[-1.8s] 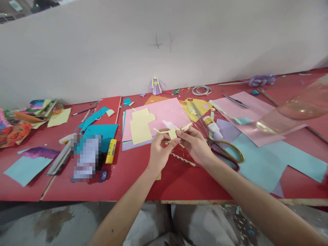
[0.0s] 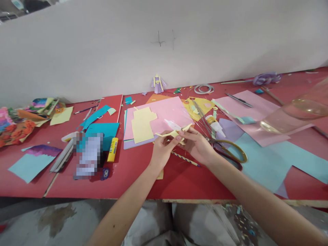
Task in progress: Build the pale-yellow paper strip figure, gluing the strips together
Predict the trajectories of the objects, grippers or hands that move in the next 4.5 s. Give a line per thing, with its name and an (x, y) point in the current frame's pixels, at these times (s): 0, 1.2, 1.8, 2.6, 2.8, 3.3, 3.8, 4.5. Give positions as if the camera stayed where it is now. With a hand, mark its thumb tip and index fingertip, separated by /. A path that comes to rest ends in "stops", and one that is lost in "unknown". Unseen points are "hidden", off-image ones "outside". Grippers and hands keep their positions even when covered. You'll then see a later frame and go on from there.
left hand: (181, 137)/(181, 134) (174, 132)/(172, 139) (176, 132)/(177, 136) (176, 133)/(177, 136) (176, 133)/(176, 135) (177, 134)/(177, 136) stops
right hand: (179, 132)/(183, 132) (176, 134)/(177, 134) (177, 134)/(177, 135) (177, 134)/(176, 135) (176, 134)/(176, 135) (177, 134)/(177, 135) (177, 133)/(179, 137) (176, 132)/(180, 139)

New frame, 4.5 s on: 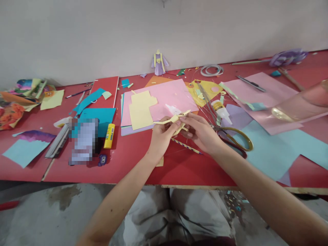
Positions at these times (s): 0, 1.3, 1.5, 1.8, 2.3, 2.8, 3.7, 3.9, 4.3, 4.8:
left hand: (181, 120)/(181, 123) (178, 123)/(176, 127) (180, 124)/(178, 126) (182, 125)/(180, 125) (185, 126)/(181, 125) (178, 120)/(180, 126) (178, 118)/(175, 125) stops
right hand: (179, 117)/(183, 125) (180, 120)/(178, 120) (180, 121)/(179, 121) (181, 121)/(179, 123) (183, 118)/(181, 123) (179, 122)/(179, 124) (177, 130)/(176, 124) stops

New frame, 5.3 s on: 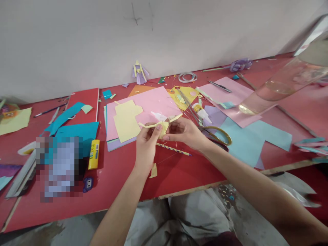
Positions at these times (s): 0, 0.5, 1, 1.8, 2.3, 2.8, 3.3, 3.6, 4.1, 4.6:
left hand: (161, 126)/(162, 126) (162, 126)/(162, 127) (163, 126)/(163, 126) (162, 126)/(163, 126) (165, 127)/(164, 127) (166, 127)/(164, 127) (166, 128)/(165, 127) (170, 130)/(168, 131) stops
right hand: (163, 140)/(165, 130) (164, 139)/(165, 131) (171, 119)/(171, 129) stops

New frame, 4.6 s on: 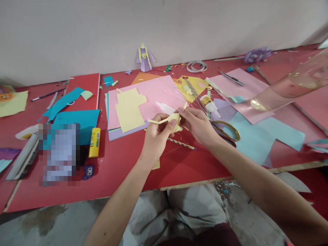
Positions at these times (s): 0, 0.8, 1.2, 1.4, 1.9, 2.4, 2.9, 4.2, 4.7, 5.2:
right hand: (179, 108)/(178, 120) (177, 113)/(177, 118) stops

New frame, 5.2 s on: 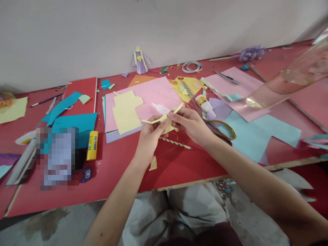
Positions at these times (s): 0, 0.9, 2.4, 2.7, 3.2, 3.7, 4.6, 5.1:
pale-yellow paper strip figure: (166, 120) (166, 123) (170, 122) (169, 121) (164, 117) (167, 116) (163, 119) (161, 114)
left hand: (170, 119)/(169, 120) (177, 124)/(177, 131) (168, 119)/(171, 127) (170, 119)/(172, 123) (165, 117)/(167, 118) (166, 118)/(165, 117) (162, 119)/(159, 118) (157, 114)/(155, 114)
right hand: (169, 114)/(172, 120) (169, 117)/(170, 123) (171, 117)/(173, 121) (171, 115)/(175, 121) (165, 124)/(166, 120) (168, 121)/(169, 118) (165, 121)/(164, 120) (170, 117)/(174, 116)

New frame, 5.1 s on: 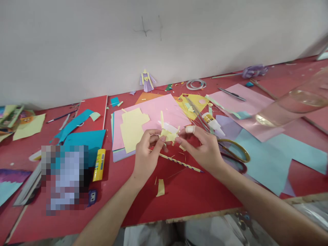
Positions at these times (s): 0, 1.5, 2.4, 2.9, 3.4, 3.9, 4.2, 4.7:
pale-yellow paper strip figure: (169, 135) (170, 135) (171, 136) (170, 136) (170, 138) (172, 141) (174, 145) (165, 133)
white glue bottle with yellow label: (212, 123) (212, 123) (212, 123) (212, 123) (212, 118) (199, 121) hidden hidden
small translucent white glue bottle: (168, 127) (168, 127) (168, 127) (168, 127) (168, 127) (168, 127) (168, 127) (196, 101)
left hand: (165, 136)/(162, 135) (169, 139)/(164, 138) (170, 140)/(167, 139) (170, 141)/(167, 142) (169, 140)/(165, 142) (170, 143)/(166, 143) (172, 147)/(166, 147) (162, 134)/(158, 137)
right hand: (178, 139)/(181, 137) (179, 139)/(181, 139) (175, 141)/(177, 139) (175, 137)/(175, 137) (208, 119)/(208, 114) (195, 124)/(194, 114) (175, 133)/(175, 129) (196, 106)/(196, 111)

